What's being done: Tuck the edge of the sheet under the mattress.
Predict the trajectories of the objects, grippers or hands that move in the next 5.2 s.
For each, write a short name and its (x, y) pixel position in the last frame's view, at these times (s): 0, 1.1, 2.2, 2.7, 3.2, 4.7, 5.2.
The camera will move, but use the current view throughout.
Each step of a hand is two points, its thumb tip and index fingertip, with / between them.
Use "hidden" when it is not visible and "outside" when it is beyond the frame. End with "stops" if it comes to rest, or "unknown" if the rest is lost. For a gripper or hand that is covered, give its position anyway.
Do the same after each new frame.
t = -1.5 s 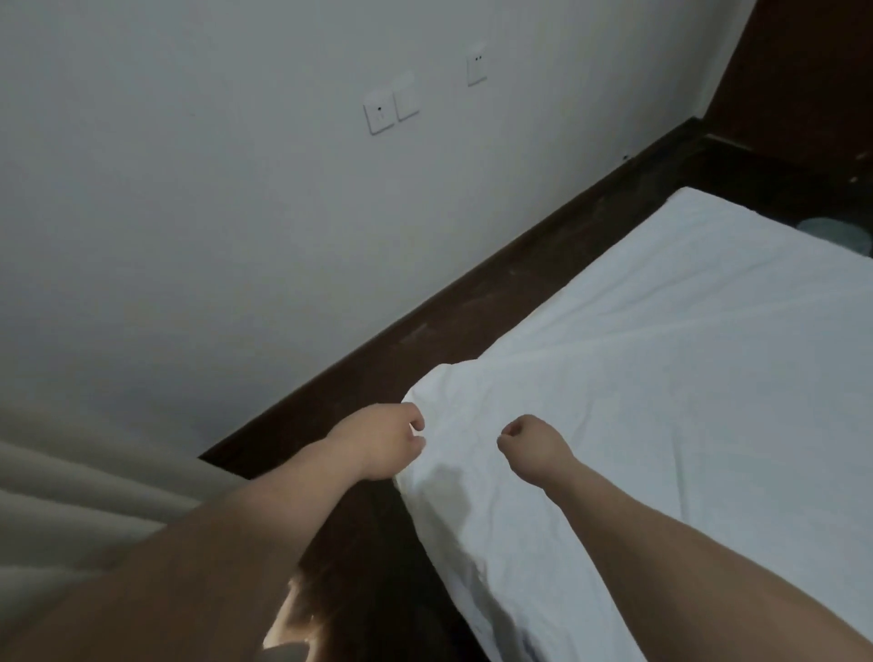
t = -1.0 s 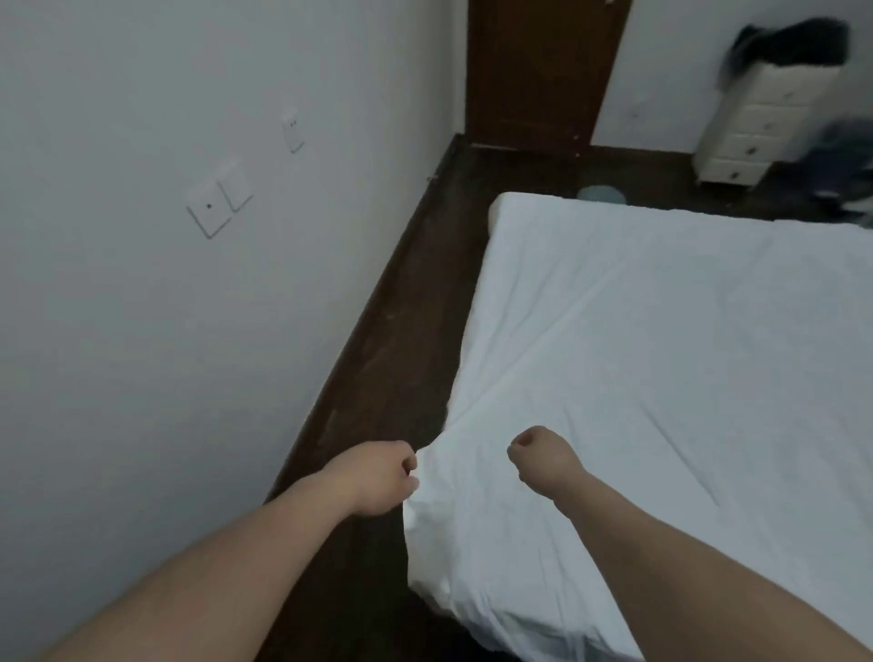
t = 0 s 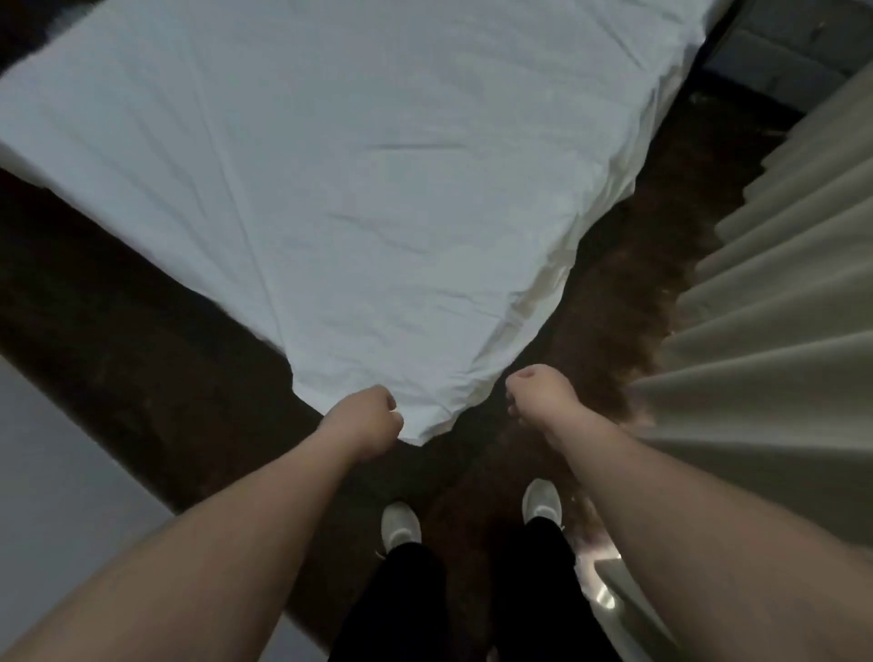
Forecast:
white bed sheet: (382, 150) (407, 270) (429, 313) (400, 291) (364, 282) (463, 115) (463, 115)
left hand: (391, 410)/(391, 407) (418, 383)/(430, 381) (389, 499)/(391, 505) (347, 411)/(337, 411) (301, 412)/(304, 422) outside outside
right hand: (514, 386)/(506, 397) (461, 393)/(448, 413) (488, 476)/(486, 481) (444, 403)/(448, 407) (445, 413)/(436, 414) outside outside

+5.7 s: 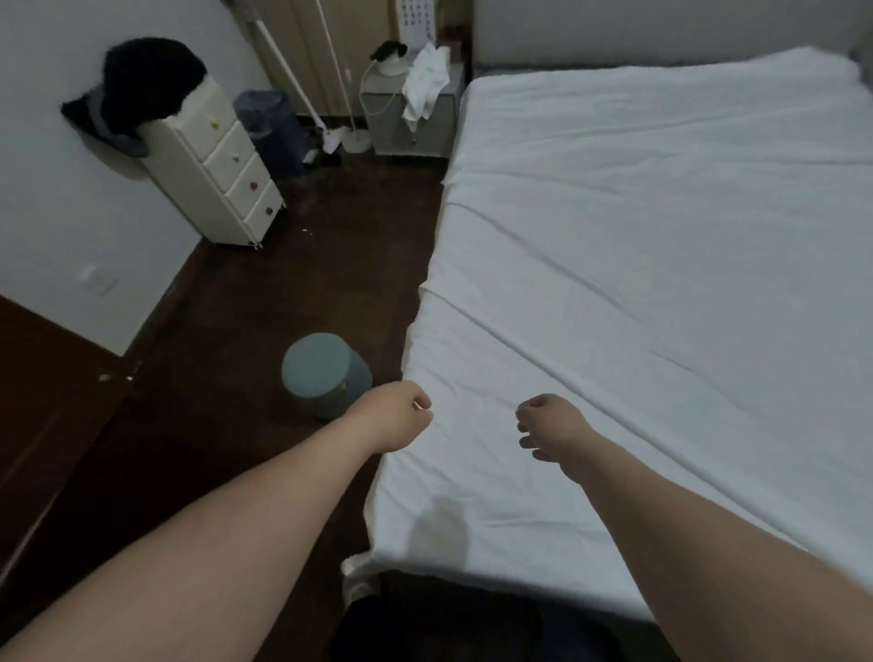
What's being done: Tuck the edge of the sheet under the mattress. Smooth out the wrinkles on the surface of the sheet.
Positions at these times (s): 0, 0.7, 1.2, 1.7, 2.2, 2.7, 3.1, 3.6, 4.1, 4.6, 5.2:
white bed sheet: (668, 300) (668, 300) (499, 429) (484, 446) (498, 450) (493, 454) (499, 451) (494, 436) (659, 242) stops
left hand: (430, 409)/(426, 402) (391, 468)/(400, 461) (379, 542)/(390, 525) (390, 546)/(390, 536) (375, 574)/(377, 561) (388, 514)/(391, 514) (387, 507)/(387, 502) (354, 513)/(391, 501) (333, 379)/(351, 378) (263, 156)/(287, 149) outside
right hand: (527, 420)/(526, 428) (463, 571)/(448, 569) (431, 555)/(419, 560) (431, 562)/(422, 564) (396, 613)/(388, 630) (429, 559)/(425, 566) (423, 580)/(412, 585) (392, 547)/(431, 533) (366, 410)/(389, 404) (318, 194)/(346, 191) (422, 26)/(436, 29)

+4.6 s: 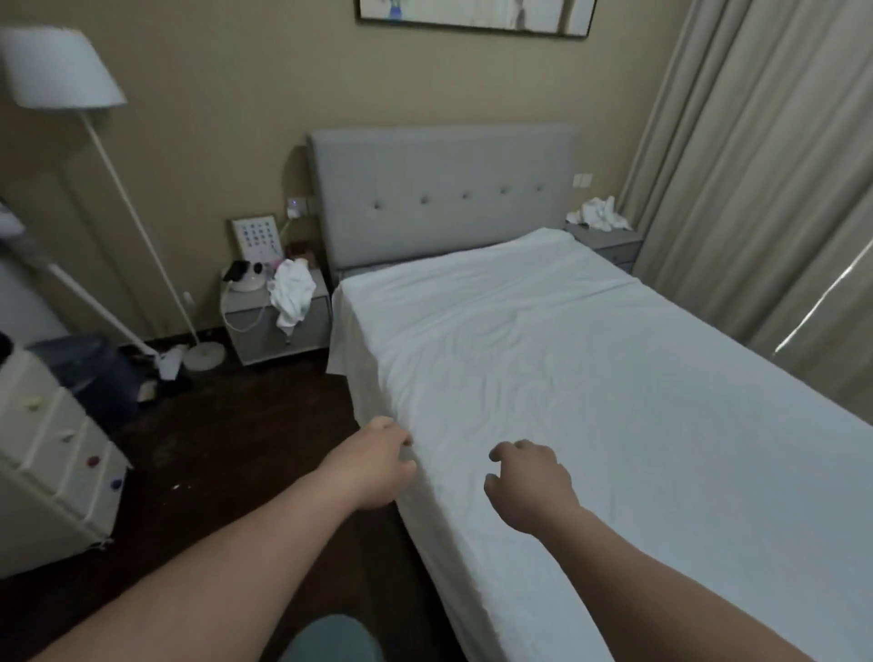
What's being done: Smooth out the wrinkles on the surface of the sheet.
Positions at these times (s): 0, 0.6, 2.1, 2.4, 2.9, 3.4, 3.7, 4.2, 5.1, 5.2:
white bed sheet: (600, 382) (600, 382) (600, 382) (600, 382) (600, 382) (407, 253) (404, 253) (402, 247) (395, 265) (394, 267)
left hand: (416, 455)/(412, 432) (388, 266)/(387, 264) (319, 208)/(320, 214) (342, 233)/(346, 238) (355, 273)/(354, 273) (352, 266)/(356, 270) (354, 261)/(354, 268) (350, 253)/(347, 253) (333, 273)/(334, 272) (332, 272)/(334, 272)
right hand: (493, 470)/(495, 451) (446, 280)/(446, 278) (356, 215)/(352, 218) (368, 234)/(367, 241) (354, 272)/(354, 276) (352, 264)/(349, 270) (353, 261)/(348, 266) (352, 251)/(349, 258) (339, 265)/(349, 269) (338, 266)/(347, 269)

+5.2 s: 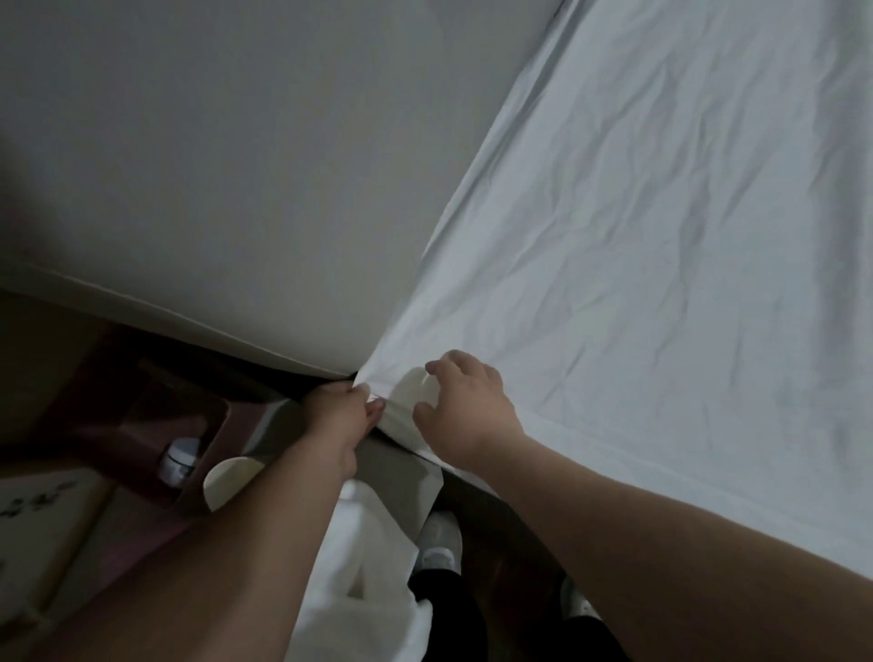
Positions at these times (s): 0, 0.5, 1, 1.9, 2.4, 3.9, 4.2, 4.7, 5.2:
white bed sheet: (668, 273) (684, 264) (708, 261) (700, 263) (738, 262) outside stops
left hand: (364, 388)/(372, 385) (388, 391)/(380, 403) (525, 338)/(496, 284) (535, 304)/(465, 240) (553, 306)/(500, 244) outside outside unknown
right hand: (424, 401)/(431, 362) (496, 447)/(495, 369) (515, 462)/(504, 385) (620, 329)/(653, 288) (671, 353)/(697, 312) outside outside unknown

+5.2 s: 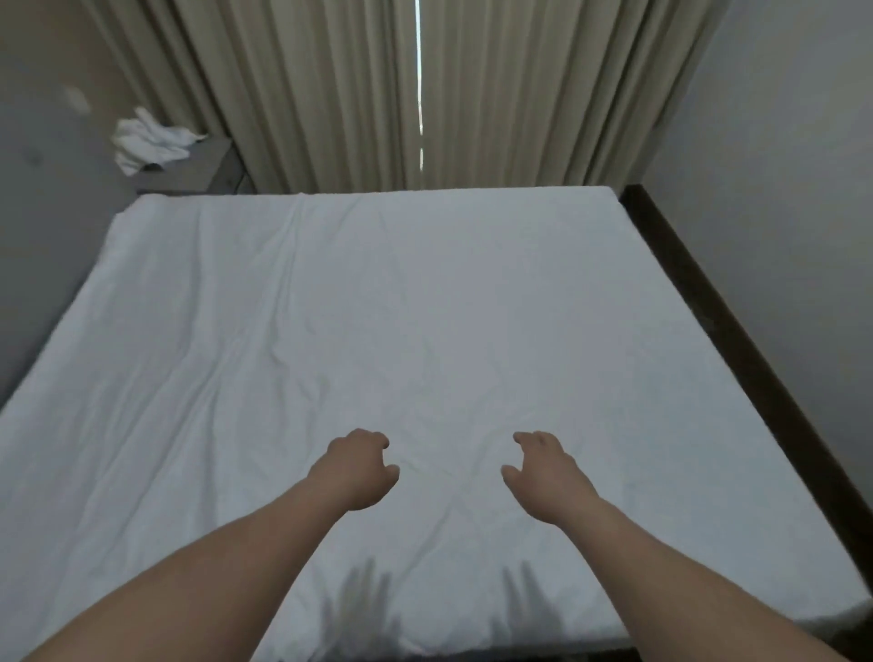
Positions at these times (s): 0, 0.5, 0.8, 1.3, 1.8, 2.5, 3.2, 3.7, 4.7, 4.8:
white bed sheet: (409, 369) (409, 369) (382, 410) (374, 411) (412, 414) (495, 423) (510, 419) (509, 416) (578, 429) (583, 429)
left hand: (394, 463)/(383, 438) (373, 515)/(349, 505) (389, 514)/(359, 499) (407, 505)/(401, 513) (465, 525)/(446, 502) (553, 486)/(536, 491) (587, 454)/(585, 469) (634, 491)/(606, 457) (730, 607)/(721, 544) (754, 617)/(758, 584)
right hand: (507, 463)/(519, 433) (446, 475)/(446, 452) (432, 479)/(428, 446) (439, 445)/(443, 438) (512, 482)/(512, 446) (631, 465)/(644, 471) (642, 465)/(650, 473) (663, 486)/(664, 459) (799, 568)/(819, 552) (814, 572)/(834, 558)

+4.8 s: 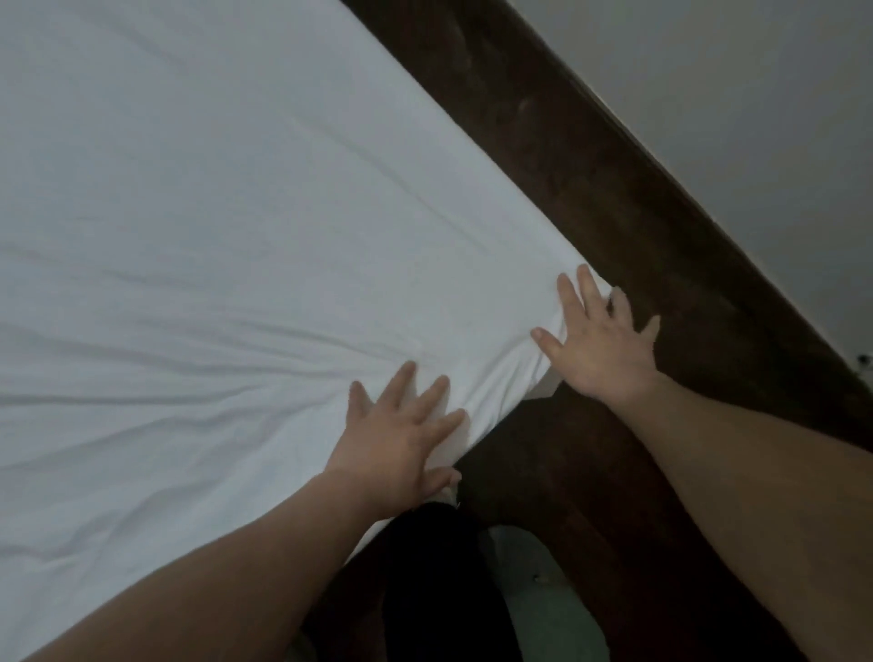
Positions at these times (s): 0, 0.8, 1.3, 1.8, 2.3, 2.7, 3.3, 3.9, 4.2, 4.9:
white bed sheet: (218, 273) (192, 199) outside stops
left hand: (458, 471)/(466, 401) (492, 395)/(481, 348) outside unknown
right hand: (540, 322)/(567, 277) (553, 319)/(593, 256) (264, 302)/(279, 166) unknown

